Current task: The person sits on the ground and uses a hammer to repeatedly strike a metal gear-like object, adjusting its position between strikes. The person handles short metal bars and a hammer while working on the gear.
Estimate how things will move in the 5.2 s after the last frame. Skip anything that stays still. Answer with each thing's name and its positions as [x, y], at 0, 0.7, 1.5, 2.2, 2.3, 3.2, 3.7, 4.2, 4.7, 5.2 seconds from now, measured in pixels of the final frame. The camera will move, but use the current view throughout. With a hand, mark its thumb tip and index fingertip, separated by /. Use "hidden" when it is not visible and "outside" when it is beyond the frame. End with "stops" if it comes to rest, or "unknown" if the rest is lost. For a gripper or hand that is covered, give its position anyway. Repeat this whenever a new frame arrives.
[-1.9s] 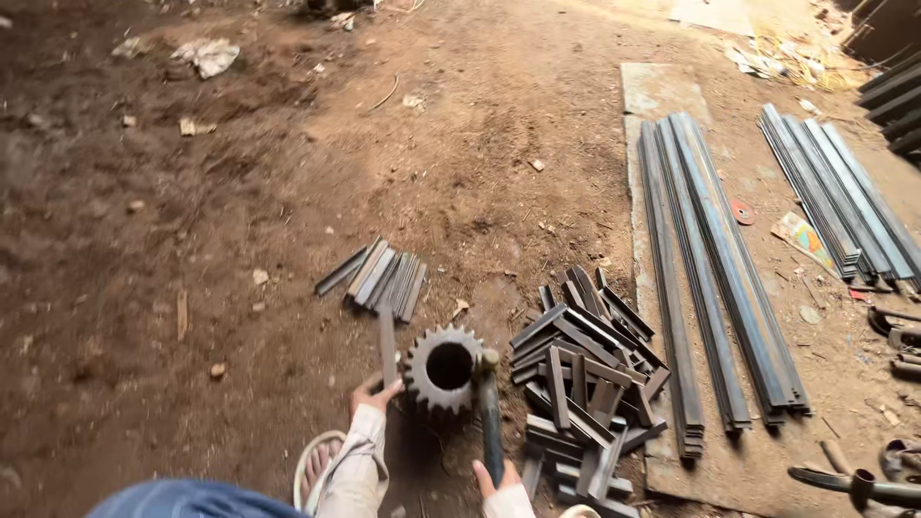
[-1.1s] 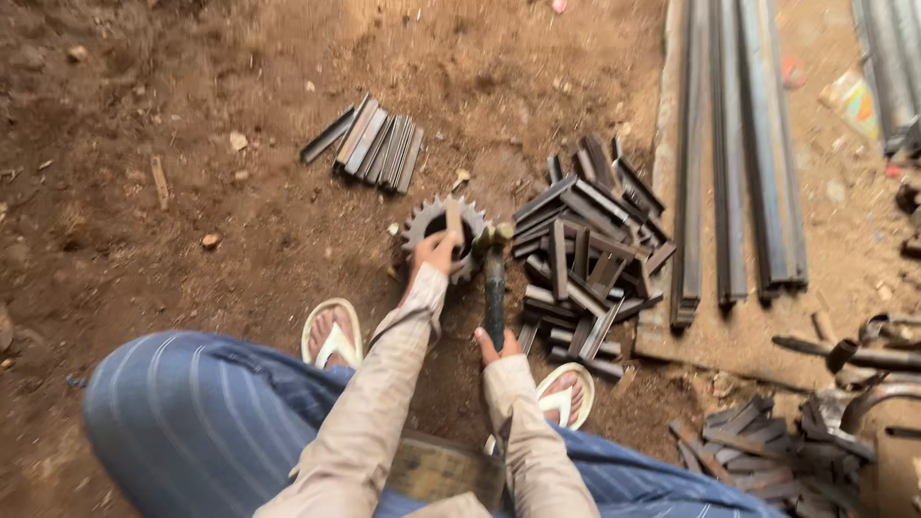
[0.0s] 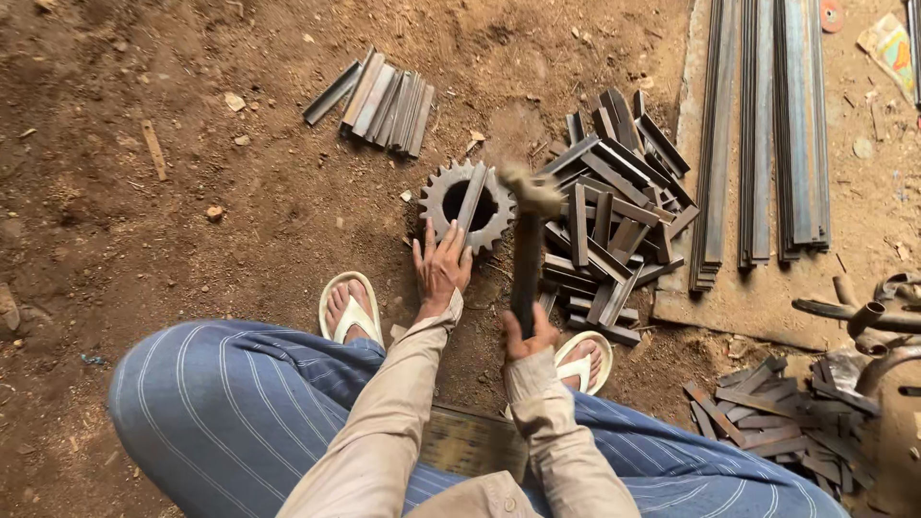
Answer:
ball-peen hammer: [528, 245] [662, 217] [544, 225] [522, 253] [519, 253] [516, 248] [518, 252] [510, 233] [532, 221] [485, 258]
short angle-iron bar: [471, 200] [471, 201] [456, 190] [463, 198] [460, 202] [457, 224] [452, 244] stops
left hand: [466, 251]/[460, 229] [462, 252]/[457, 231] [457, 250]/[460, 218] [463, 239]/[449, 253] [459, 242]/[445, 251] [468, 267]/[447, 257] [460, 267]/[445, 272] [452, 265]/[438, 274] stops
right hand: [505, 317]/[511, 319] [578, 286]/[566, 278] [511, 289]/[525, 289] [505, 304]/[520, 303] [507, 308]/[525, 307] [506, 303]/[523, 307] [506, 306]/[519, 303] [489, 304]/[500, 300] [505, 300]/[511, 294] [483, 321]/[496, 315]

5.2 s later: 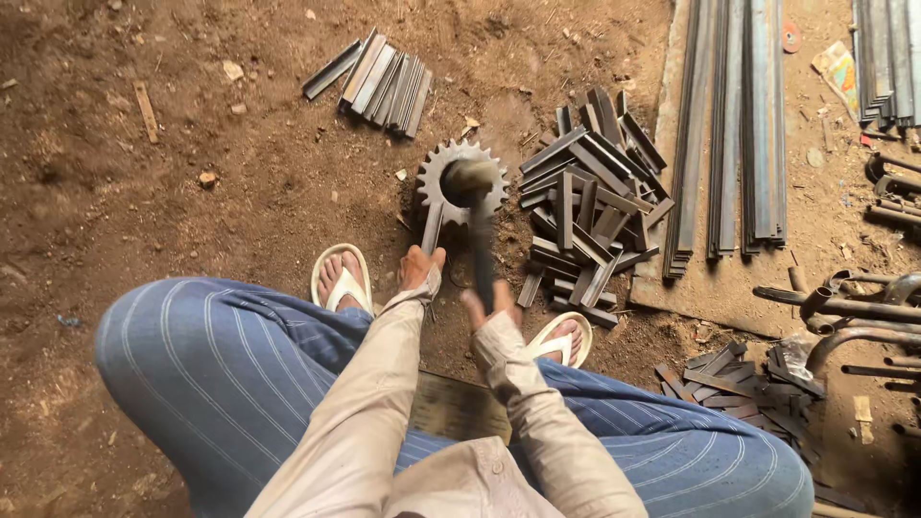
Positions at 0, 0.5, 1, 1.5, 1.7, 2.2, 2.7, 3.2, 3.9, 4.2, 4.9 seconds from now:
ball-peen hammer: [479, 233] [570, 187] [500, 233] [504, 245] [498, 244] [502, 240] [508, 272] [503, 251] [511, 243] [510, 238] [499, 246]
short angle-iron bar: [432, 230] [428, 231] [430, 227] [447, 118] [423, 133] [375, 118] [375, 118] [358, 105] hidden hidden [442, 166]
left hand: [440, 250]/[421, 257] [437, 249]/[420, 256] [439, 249]/[424, 254] [438, 129]/[466, 130] [412, 145]/[430, 156] [374, 215]/[371, 217] [366, 134]/[353, 131] [349, 73]/[343, 78] [452, 140]/[447, 143] [448, 138]/[445, 141] [444, 184]/[448, 172]
right hand: [475, 294]/[488, 290] [502, 258]/[510, 259] [487, 288]/[502, 287] [492, 301]/[509, 301] [487, 299]/[505, 296] [504, 307]/[527, 286] [523, 334]/[535, 292] [510, 315]/[525, 276] [510, 303]/[527, 264] [509, 302]/[528, 264] [496, 305]/[515, 272]

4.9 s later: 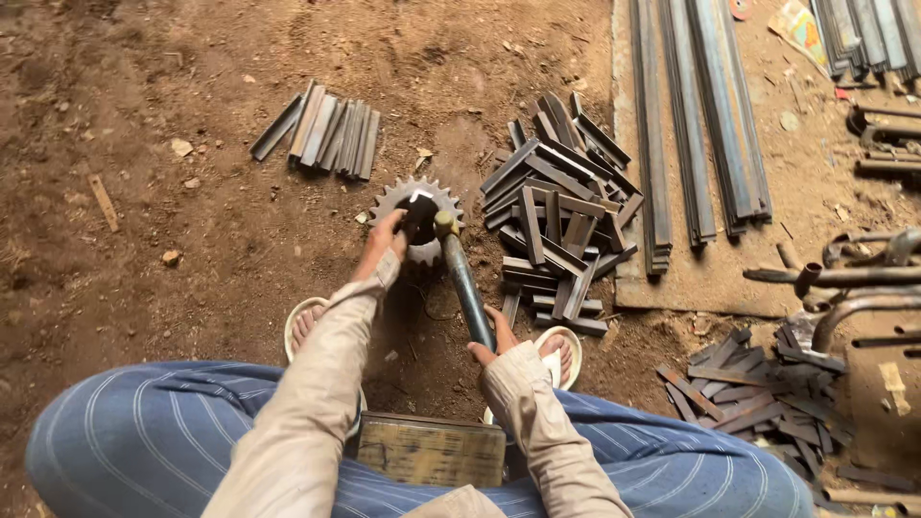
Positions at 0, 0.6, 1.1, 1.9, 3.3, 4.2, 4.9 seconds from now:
ball-peen hammer: [463, 285] [457, 270] [436, 273] [439, 275] [537, 247] [462, 295] [471, 316]
short angle-iron bar: [409, 204] [407, 264] [417, 267] [414, 263] [413, 272] [480, 148] [542, 214]
left hand: [404, 228]/[407, 214] [409, 286]/[394, 295] [410, 297]/[403, 300] [405, 295]/[398, 297] [414, 293]/[398, 289] [478, 201]/[455, 167] [340, 164]/[336, 174]
right hand: [468, 347]/[486, 307] [454, 337]/[465, 335] [438, 322]/[452, 320] [456, 332]/[471, 334] [483, 351]/[493, 344] [457, 355]/[482, 354] [494, 370]/[498, 337]

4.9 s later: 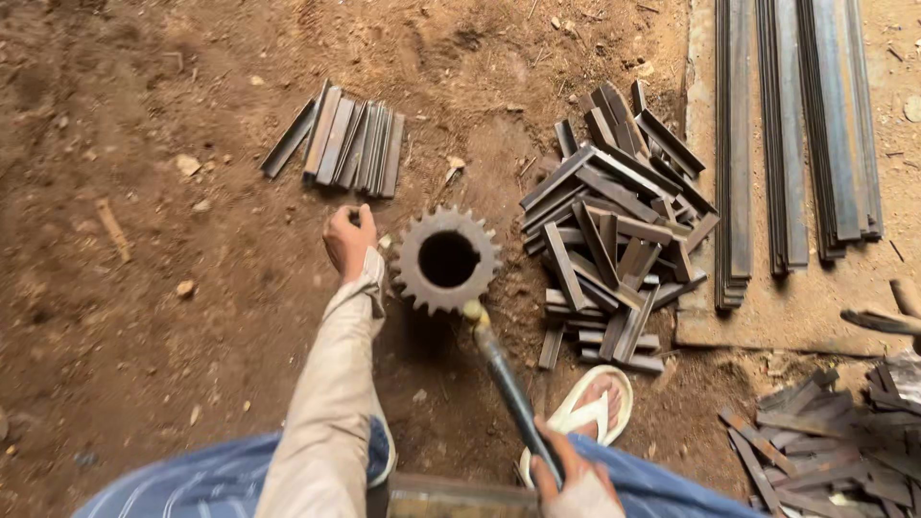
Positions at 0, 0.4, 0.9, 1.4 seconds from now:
short angle-iron bar: hidden [383, 147] [384, 148] [345, 199]
left hand: [366, 205]/[363, 215] [372, 179]/[369, 188] [367, 166]/[360, 170] [320, 175]/[315, 171]

